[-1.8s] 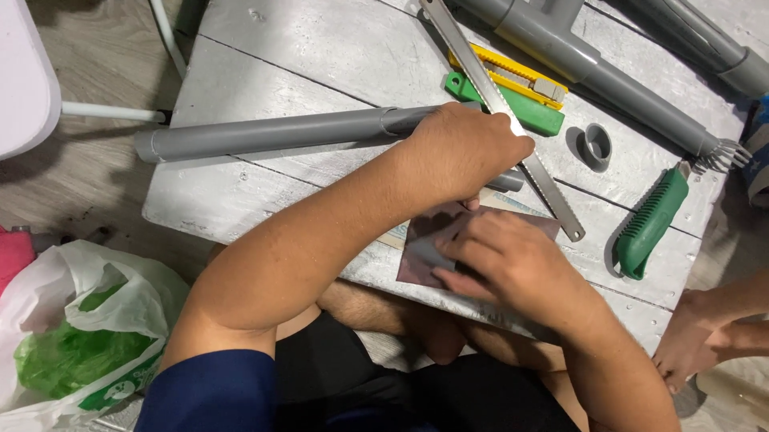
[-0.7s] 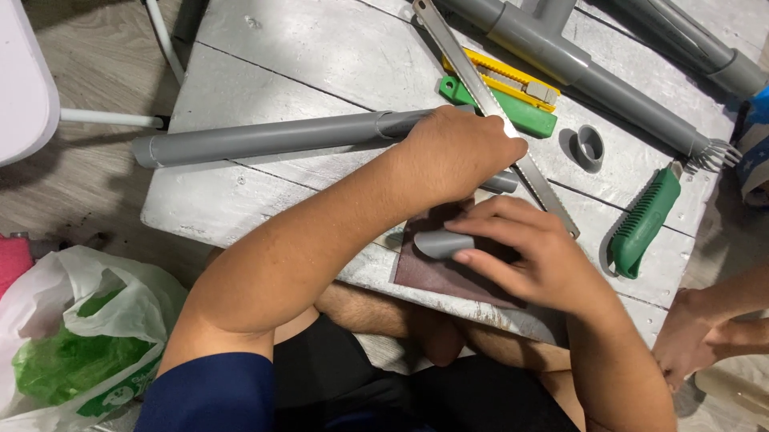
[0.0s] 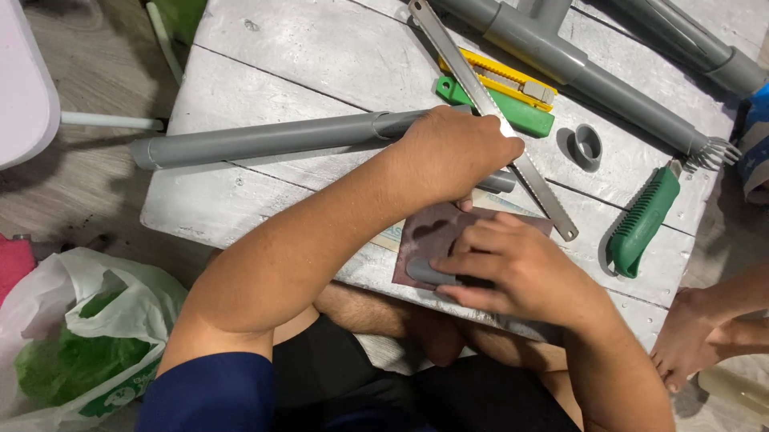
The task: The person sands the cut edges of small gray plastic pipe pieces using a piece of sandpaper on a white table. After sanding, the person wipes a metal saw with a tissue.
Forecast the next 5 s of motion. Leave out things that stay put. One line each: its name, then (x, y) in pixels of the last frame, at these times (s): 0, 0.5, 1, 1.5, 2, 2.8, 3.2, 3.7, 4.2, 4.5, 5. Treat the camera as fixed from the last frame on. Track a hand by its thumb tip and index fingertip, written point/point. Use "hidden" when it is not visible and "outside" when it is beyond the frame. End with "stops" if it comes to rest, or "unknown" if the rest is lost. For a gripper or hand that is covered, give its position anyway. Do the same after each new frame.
short gray pipe piece with slanted cut: (434, 271) (441, 234) (438, 258) (442, 230) (434, 261) (421, 286) (420, 282) (430, 256) (423, 273) (431, 253) (434, 228)
left hand: (454, 193)/(487, 157) (451, 193)/(487, 158) (458, 192)/(484, 160) (456, 194)/(485, 160) (458, 199)/(485, 161) (456, 205)/(488, 159) (457, 205)/(489, 160) (458, 199)/(487, 161) (457, 200)/(487, 161) (462, 196)/(486, 162) (471, 179)/(489, 163)
right hand: (449, 292)/(440, 267) (452, 258)/(450, 230) (451, 280)/(444, 255) (451, 253)/(450, 226) (444, 284)/(437, 262) (440, 309)/(419, 283) (434, 305)/(415, 279) (436, 277)/(430, 252) (437, 292)/(429, 276) (438, 272)/(427, 249) (446, 237)/(436, 215)

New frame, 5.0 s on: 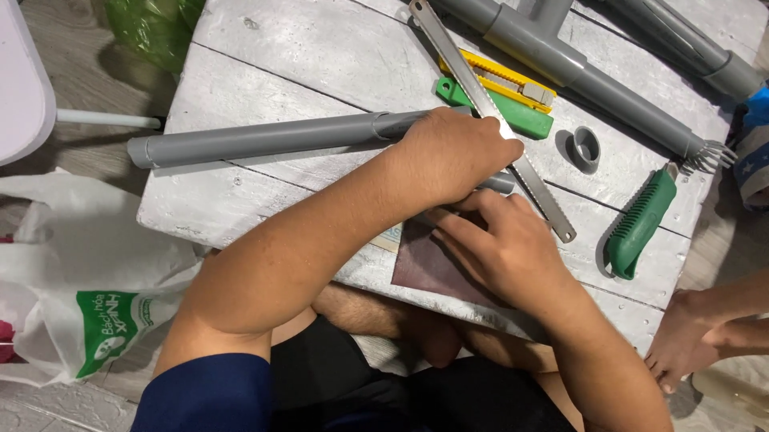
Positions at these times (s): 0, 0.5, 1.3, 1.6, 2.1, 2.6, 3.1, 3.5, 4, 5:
short gray pipe piece with slanted cut: (434, 222) (429, 244) (461, 229) (453, 256) (471, 243) (469, 256) (473, 282) (477, 284) (480, 254) (455, 262)
left hand: (470, 173)/(487, 157) (455, 199)/(485, 156) (453, 189)/(487, 157) (455, 197)/(485, 156) (451, 197)/(487, 155) (455, 197)/(485, 157) stops
right hand: (446, 231)/(435, 209) (450, 257)/(436, 241) (468, 253)/(461, 232) (469, 281)/(464, 260) (486, 271)/(477, 243) (484, 287)/(471, 262) (490, 306)/(475, 281) (498, 309)/(482, 287) (495, 285)/(488, 261) (469, 289)/(455, 263)

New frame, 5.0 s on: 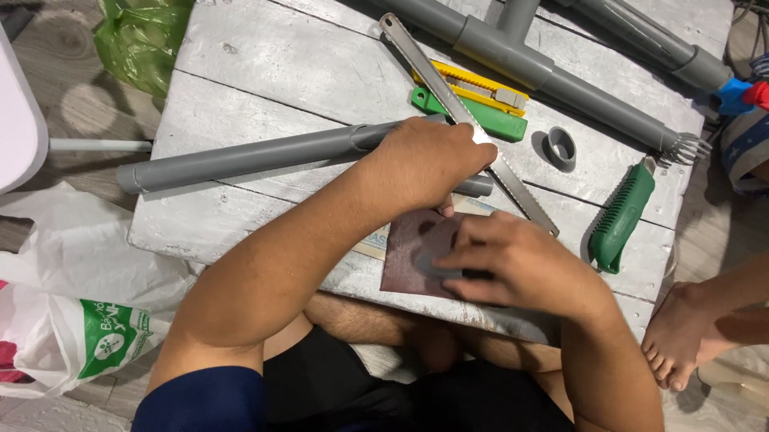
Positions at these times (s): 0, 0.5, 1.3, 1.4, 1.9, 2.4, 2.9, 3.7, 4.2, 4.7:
short gray pipe piece with slanted cut: (441, 266) (414, 263) (413, 251) (413, 272) (411, 259) (421, 226) (415, 242) (419, 239) (428, 246) (447, 275)
left hand: (440, 206)/(464, 163) (439, 206)/(465, 163) (435, 197)/(465, 161) (440, 204)/(464, 164) (440, 204)/(465, 164) (444, 183)/(466, 165) (444, 181)/(466, 166) (446, 187)/(467, 166) (441, 203)/(463, 166) (439, 210)/(463, 166)
right hand: (456, 291)/(441, 268) (423, 284)/(415, 262) (422, 268)/(409, 249) (420, 284)/(405, 266) (421, 276)/(409, 261) (422, 240)/(425, 223) (422, 253)/(418, 243) (430, 250)/(423, 237) (438, 262)/(433, 248) (458, 293)/(448, 276)

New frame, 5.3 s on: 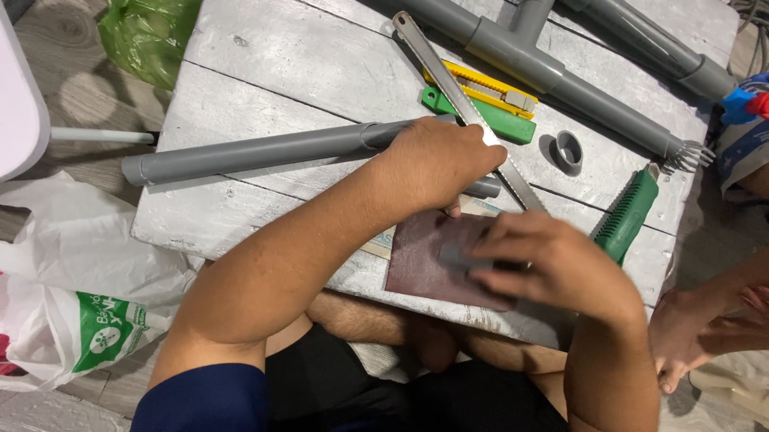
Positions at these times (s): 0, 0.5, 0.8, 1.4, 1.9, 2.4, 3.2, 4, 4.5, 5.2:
short gray pipe piece with slanted cut: (467, 258) (479, 270) (520, 272) (699, 161) (691, 161) (700, 154) (683, 159) (629, 183) (611, 188) (601, 194)
folded maroon sandpaper sheet: (452, 259) (450, 259) (454, 259) (456, 266) (455, 257) (487, 246) (522, 204) (502, 165) (503, 155) (517, 160)
left hand: (445, 205)/(474, 164) (445, 209)/(474, 163) (444, 207)/(473, 165) (513, 270)/(540, 237) (476, 316)/(556, 281) (563, 245)/(604, 179) (557, 90)/(622, 101) (481, 26)/(566, 39) (485, 33)/(566, 33) (499, 65)/(577, 26)
right hand: (484, 283)/(474, 261) (501, 300)/(478, 273) (544, 300)/(534, 271) (697, 191)/(740, 166) (687, 186)/(739, 160) (697, 181)/(743, 159) (678, 185)/(721, 163) (637, 222)/(658, 182) (623, 220)/(641, 180) (616, 229)/(632, 185)

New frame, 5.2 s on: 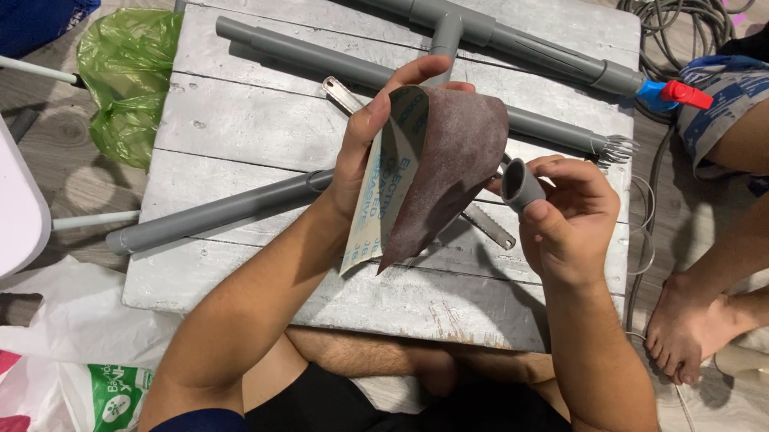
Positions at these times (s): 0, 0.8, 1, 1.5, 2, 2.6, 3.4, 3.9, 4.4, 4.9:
short gray pipe piece with slanted cut: (523, 187) (518, 193) (493, 194) (477, 202) (536, 149) (526, 145) (506, 146) (464, 180) (357, 285) (365, 289)
folded maroon sandpaper sheet: (430, 174) (453, 200) (447, 203) (438, 212) (449, 215) (448, 217) (446, 273) (377, 265) (358, 264) (359, 264)
left hand: (385, 105)/(446, 61) (453, 197)/(481, 87) (465, 209)/(497, 104) (465, 206)/(497, 125) (454, 188)/(481, 110) (464, 201)/(479, 92) (451, 336)/(445, 283) (341, 330)/(345, 283) (337, 325)/(307, 253) (335, 313)/(312, 244)
right hand: (540, 214)/(548, 173) (531, 219)/(544, 186) (496, 217)/(513, 189) (472, 223)/(500, 181) (536, 173)/(565, 130) (524, 164)/(550, 129) (504, 161)/(531, 126) (454, 190)/(476, 149) (375, 295)/(365, 278) (378, 302)/(370, 289)

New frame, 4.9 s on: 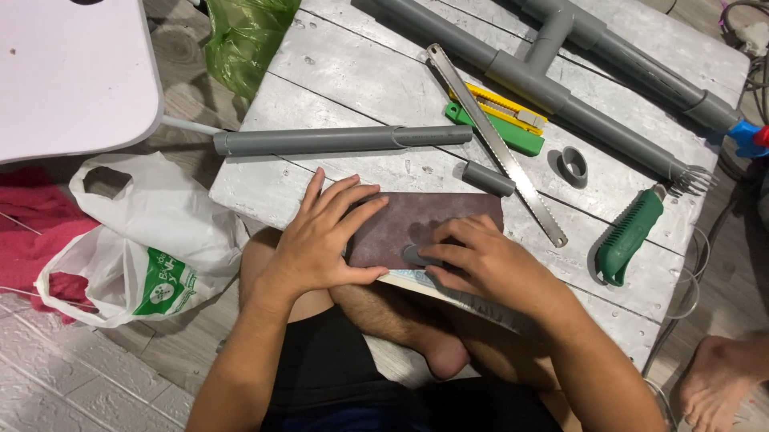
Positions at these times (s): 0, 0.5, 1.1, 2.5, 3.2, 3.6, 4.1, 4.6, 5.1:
short gray pipe piece with slanted cut: (424, 256) (429, 252) (439, 244) (489, 240) (483, 260) (466, 262) (449, 261) (438, 255) (405, 253)
right hand: (433, 271)/(429, 257) (440, 272)/(434, 255) (444, 261)/(439, 245) (497, 257)/(487, 238) (482, 275)/(470, 260) (466, 277)/(457, 263) (452, 276)/(444, 262) (443, 270)/(432, 255) (420, 271)/(408, 257)

